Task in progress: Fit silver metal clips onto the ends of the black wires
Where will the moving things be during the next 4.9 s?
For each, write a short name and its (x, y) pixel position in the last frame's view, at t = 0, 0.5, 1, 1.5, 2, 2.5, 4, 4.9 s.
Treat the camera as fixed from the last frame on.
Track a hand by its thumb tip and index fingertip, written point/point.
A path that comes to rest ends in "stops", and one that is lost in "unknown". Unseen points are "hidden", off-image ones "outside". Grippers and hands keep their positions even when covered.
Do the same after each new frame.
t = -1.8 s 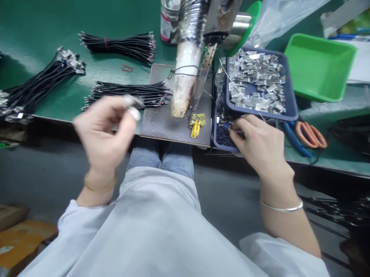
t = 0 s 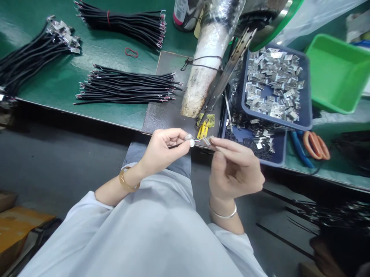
black wire: (172, 145) (172, 144) (172, 138) (174, 132) (176, 132) (175, 132) (174, 135) (176, 137)
silver metal clip: (206, 142) (194, 141) (199, 131) (199, 127) (202, 127) stops
left hand: (195, 145)/(191, 148) (188, 144)/(189, 149) (192, 136)/(191, 140) (193, 128)/(188, 138) (192, 130)/(191, 138) (193, 130)/(194, 138) (193, 128)/(200, 133) (190, 131)/(197, 137)
right hand: (212, 150)/(214, 148) (195, 149)/(195, 152) (201, 140)/(203, 142) (199, 135)/(198, 142) (196, 138)/(196, 144) (197, 137)/(197, 144) (200, 133)/(202, 140) (200, 134)/(201, 141)

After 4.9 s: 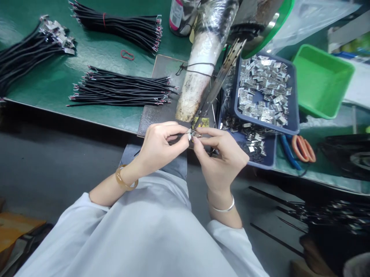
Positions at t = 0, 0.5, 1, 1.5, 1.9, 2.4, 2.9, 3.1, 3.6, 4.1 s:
black wire: (172, 141) (171, 141) (168, 147) (161, 155) (164, 151) (163, 147) (167, 147) (168, 149) (177, 151) (180, 154)
silver metal clip: (196, 134) (195, 135) (201, 141) (191, 157) (194, 155) (191, 146) (195, 144) (196, 139) (201, 141) (202, 144)
thin silver solder wire: hidden hidden (222, 112) (246, 100) (245, 90) (244, 81) (245, 78) hidden hidden hidden
left hand: (186, 135)/(192, 140) (186, 134)/(192, 140) (186, 146)/(186, 151) (184, 159)/(182, 160) (191, 153)/(184, 156) (193, 147)/(181, 150) (196, 146)/(184, 149) (194, 145)/(188, 146) (188, 149)/(188, 154) (190, 152)/(189, 158)
right hand: (195, 138)/(196, 145) (192, 139)/(194, 145) (211, 148)/(211, 146) (241, 138)/(234, 141) unknown

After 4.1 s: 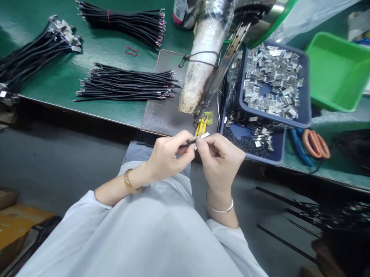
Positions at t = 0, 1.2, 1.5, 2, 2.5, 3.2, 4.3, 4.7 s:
black wire: (182, 146) (174, 134) (176, 132) (177, 135) (177, 167) (179, 174) (159, 142) (164, 141)
silver metal clip: (204, 136) (199, 128) (200, 125) (198, 134) hidden hidden hidden hidden
left hand: (192, 145)/(191, 150) (189, 128)/(193, 134) (191, 124)/(196, 130) (189, 133)/(193, 139) (183, 193)/(179, 203) (191, 153)/(194, 152) (177, 142)/(172, 140) (191, 141)/(182, 139)
right hand: (198, 137)/(198, 151) (199, 133)/(200, 137) (200, 128)/(199, 132) (202, 137)/(202, 141) (183, 158)/(190, 166) (189, 156)/(193, 164) (268, 97)/(276, 98) (273, 89)/(284, 90)

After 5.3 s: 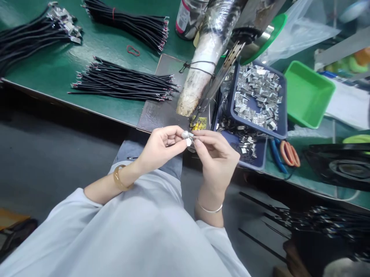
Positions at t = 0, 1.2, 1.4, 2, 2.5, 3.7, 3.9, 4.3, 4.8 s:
black wire: (169, 143) (140, 143) (140, 145) (165, 142) (165, 138) (167, 131) (167, 129) (168, 131) (167, 132)
silver metal clip: hidden (108, 150) (108, 149) hidden hidden hidden hidden (129, 140) (130, 141)
silver metal clip: (192, 135) (186, 136) (186, 137) (192, 141) (193, 135) (195, 129) (194, 127) (194, 128) (192, 132)
left hand: (203, 145)/(188, 142) (182, 144)/(188, 146) (182, 144)/(186, 150) (191, 146)/(184, 144) (191, 138)/(188, 141) (191, 131)/(191, 133) (190, 129)/(191, 134) (187, 131)/(190, 133) (184, 133)/(189, 137)
right hand: (192, 139)/(191, 140) (189, 142)/(188, 141) (188, 144)/(186, 143) (195, 147)/(196, 147) (195, 145)/(196, 146) (193, 138)/(194, 140) (192, 135)/(193, 136) (192, 135)/(193, 136) (192, 139)/(194, 141)

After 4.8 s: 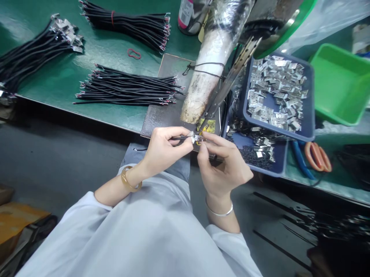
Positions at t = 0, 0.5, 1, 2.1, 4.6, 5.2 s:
black wire: (172, 139) (167, 150) (165, 148) (173, 142) hidden hidden
silver metal clip: (199, 138) (200, 149) (194, 147) (203, 133) hidden hidden
thin silver solder wire: hidden (222, 124) (226, 121) hidden hidden (256, 90)
left hand: (191, 140)/(196, 143) (193, 152)/(190, 158) (185, 149)/(188, 156) (192, 135)/(193, 142) (146, 109)/(147, 109) (154, 99)/(161, 103)
right hand: (199, 146)/(202, 149) (207, 148)/(206, 151) (221, 153)/(217, 149) (199, 141)/(201, 143) unknown

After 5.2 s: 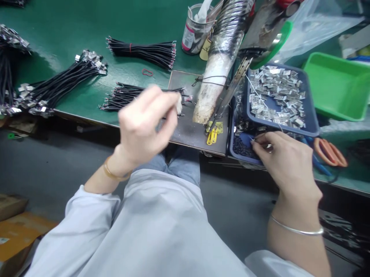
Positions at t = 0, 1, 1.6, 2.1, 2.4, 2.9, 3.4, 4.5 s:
black wire: (163, 115) (192, 152) (186, 148) (186, 146) (187, 142) (187, 138) stops
silver metal clip: hidden (211, 139) (216, 142) (210, 145) (211, 136) (213, 132) (215, 130) (213, 135)
thin silver solder wire: (257, 94) hidden (236, 114) (232, 121) (233, 118) (233, 119) (232, 119) hidden
left hand: (177, 103)/(181, 106) (214, 150)/(208, 153) (220, 151)/(208, 150) (208, 148)/(203, 151) (209, 141)/(206, 144) (210, 137)/(204, 141) (211, 136)/(206, 140) (204, 135)/(208, 142)
right hand: (253, 140)/(256, 145) (212, 147)/(211, 150) (217, 149)/(220, 148) (211, 150)/(215, 152) (212, 143)/(214, 146) (210, 141)/(210, 145) (208, 142)/(209, 146) (212, 138)/(214, 144)

